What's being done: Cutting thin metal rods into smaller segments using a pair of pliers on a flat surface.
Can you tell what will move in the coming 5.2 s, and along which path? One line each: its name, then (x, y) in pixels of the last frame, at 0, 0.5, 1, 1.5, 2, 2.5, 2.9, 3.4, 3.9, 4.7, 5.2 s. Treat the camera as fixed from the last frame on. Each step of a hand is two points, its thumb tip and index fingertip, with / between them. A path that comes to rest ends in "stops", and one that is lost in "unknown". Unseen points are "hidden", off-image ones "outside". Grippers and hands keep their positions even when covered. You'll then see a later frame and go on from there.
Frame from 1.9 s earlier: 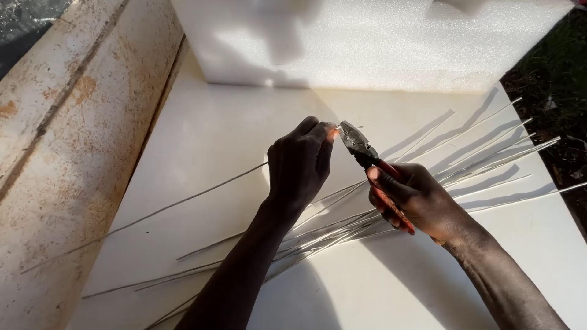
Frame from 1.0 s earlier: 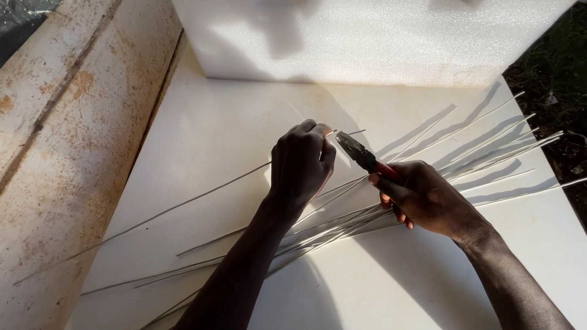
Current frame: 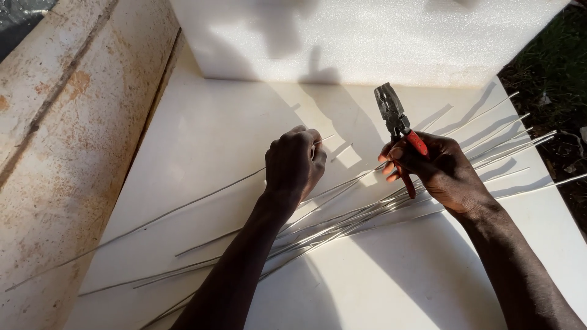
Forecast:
red-handled pliers: (401, 131) (379, 155) (402, 143) (385, 147) (374, 156) (376, 155) (377, 152) (376, 154) (379, 151) (370, 147) (369, 148)
thin metal rod: (172, 210) (175, 210) (185, 203) (195, 184) (205, 189) (223, 196) (225, 195) (224, 197) (221, 197) (217, 197) (219, 191)
bundle of thin metal rods: (341, 223) (340, 222) (351, 229) stops
left hand: (315, 147)/(310, 159) (327, 153)/(324, 148) (323, 138)/(325, 137) (321, 138)/(332, 129) (336, 133)/(338, 130) (351, 146)/(354, 138) (350, 143)/(351, 139) (349, 142)/(352, 139) (347, 140)/(350, 137) (338, 142)/(341, 136) (337, 144)/(340, 136)
right hand: (389, 150)/(385, 159) (381, 171)/(373, 186) (401, 151)/(388, 170) (380, 154)/(371, 171) (368, 170)/(385, 197) (373, 166)/(382, 193) (374, 167)/(383, 191) (370, 167)/(386, 191) (369, 163)/(371, 171) (362, 162)/(359, 167) (371, 164)/(378, 177)

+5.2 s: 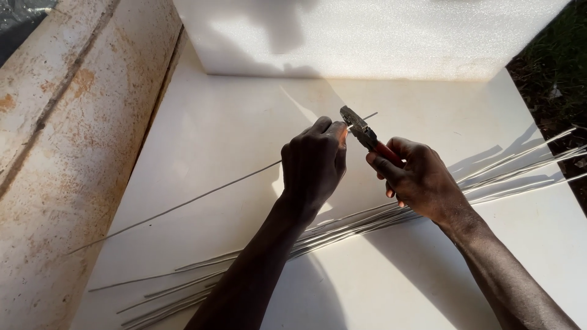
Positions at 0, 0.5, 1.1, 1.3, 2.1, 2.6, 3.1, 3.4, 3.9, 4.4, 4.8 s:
red-handled pliers: (372, 143) (375, 147) (382, 146) (376, 147) (366, 164) (359, 156) (392, 131) (378, 143) (370, 152) (369, 149) (372, 147)
thin metal rod: (222, 187) (222, 187) (219, 189) (219, 197) (200, 197) (196, 197) (207, 197) (212, 192) (223, 190) (230, 195) (230, 194)
left hand: (340, 139)/(343, 131) (334, 130)/(336, 126) (334, 132)/(336, 123) (332, 135)/(335, 126) (312, 124)/(312, 125) (310, 128)/(311, 122) (321, 142)/(333, 130) (325, 134)/(323, 144) (336, 127)/(329, 140) (340, 137)/(341, 147) (341, 145)/(342, 126)
right hand: (374, 158)/(382, 172) (378, 162)/(379, 186) (384, 163)/(387, 175) (377, 169)/(388, 172) (358, 166)/(367, 194) (368, 163)/(350, 178) (391, 148)/(377, 158) (376, 163)/(367, 164) (368, 168)/(384, 192) (369, 164)/(389, 186) (370, 164)/(378, 181)

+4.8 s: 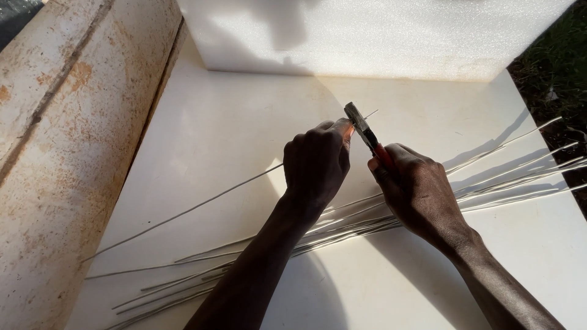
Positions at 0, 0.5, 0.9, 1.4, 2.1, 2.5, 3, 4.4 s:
left hand: (343, 143)/(344, 123) (347, 139)/(346, 124) (351, 139)/(350, 124) (349, 139)/(349, 129) (350, 139)/(350, 131) (349, 141)/(350, 130) (338, 142)/(336, 129) (330, 134)/(331, 120)
right hand: (372, 162)/(380, 179) (374, 166)/(382, 172) (382, 158)/(389, 177) (377, 152)/(388, 179) (375, 157)/(392, 184) (377, 157)/(393, 181) (375, 160)/(385, 175) (370, 166)/(387, 174)

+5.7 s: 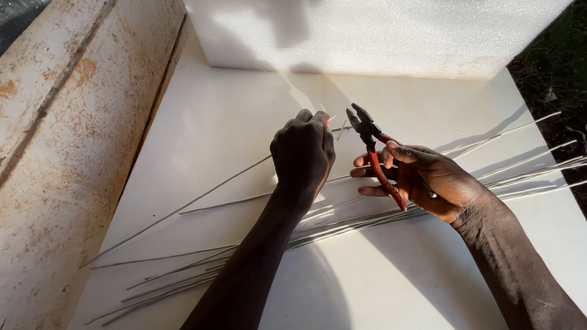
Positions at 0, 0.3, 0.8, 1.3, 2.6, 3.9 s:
red-handled pliers: (372, 141) (386, 135) (391, 125) (411, 113) (377, 143) (372, 142)
thin metal rod: (208, 192) (212, 191) (230, 181) (243, 188) (233, 164) (248, 174)
left hand: (323, 126)/(325, 116) (327, 130)/(325, 136) (348, 153)/(343, 160) (364, 175)/(360, 180) (325, 120)/(326, 109) (343, 132)/(346, 119)
right hand: (390, 144)/(386, 171) (402, 142)/(384, 154) (419, 131)/(415, 170) (433, 121)/(420, 157) (373, 162)/(371, 171) (372, 160)/(374, 176)

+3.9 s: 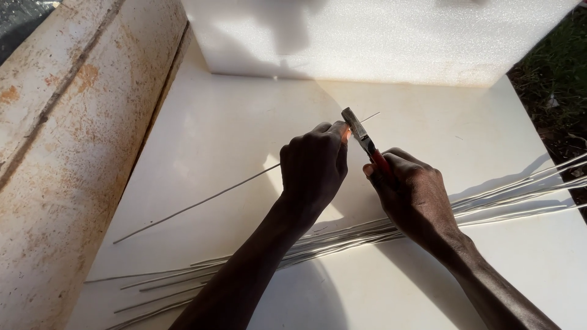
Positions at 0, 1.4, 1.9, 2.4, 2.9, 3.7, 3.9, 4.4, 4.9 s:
red-handled pliers: (371, 149) (396, 139) (389, 141) (393, 142) (388, 142) (385, 144) (385, 149) (392, 143) (393, 145)
thin metal rod: (246, 181) (268, 167) (266, 168) (266, 171) (260, 177) (258, 175) (257, 178) (254, 172) (255, 167)
left hand: (341, 139)/(345, 126) (371, 121)/(371, 128) (366, 121)/(366, 130) (367, 126)/(368, 127) (361, 128)/(362, 130) (358, 127)/(357, 129) (356, 133)/(356, 136) (350, 126)/(352, 126) (352, 117)/(353, 123)
right hand: (370, 168)/(373, 183) (386, 150)/(396, 167) (378, 158)/(382, 157) (381, 147)/(397, 175) (380, 152)/(392, 174) (390, 169)/(397, 158) (389, 166)/(394, 180) (390, 162)/(392, 173) (389, 162)/(392, 187)

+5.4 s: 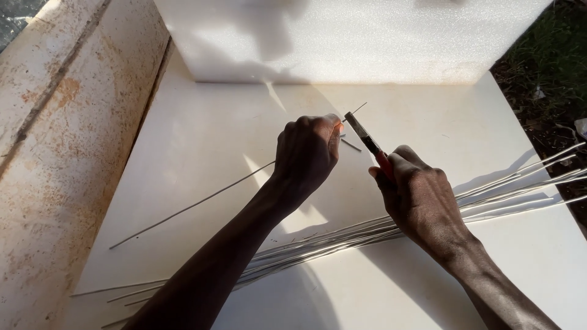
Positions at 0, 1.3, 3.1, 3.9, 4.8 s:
red-handled pliers: (375, 150) (373, 145) (437, 126) (427, 118) (428, 116)
thin metal rod: (238, 181) (216, 185) (290, 186) (281, 177) (289, 155)
left hand: (334, 128)/(335, 139) (324, 119)/(317, 128) outside unknown
right hand: (374, 169)/(387, 184) (389, 152)/(370, 172) (401, 137)/(399, 151) (406, 130)/(404, 151) (401, 125)/(400, 147)

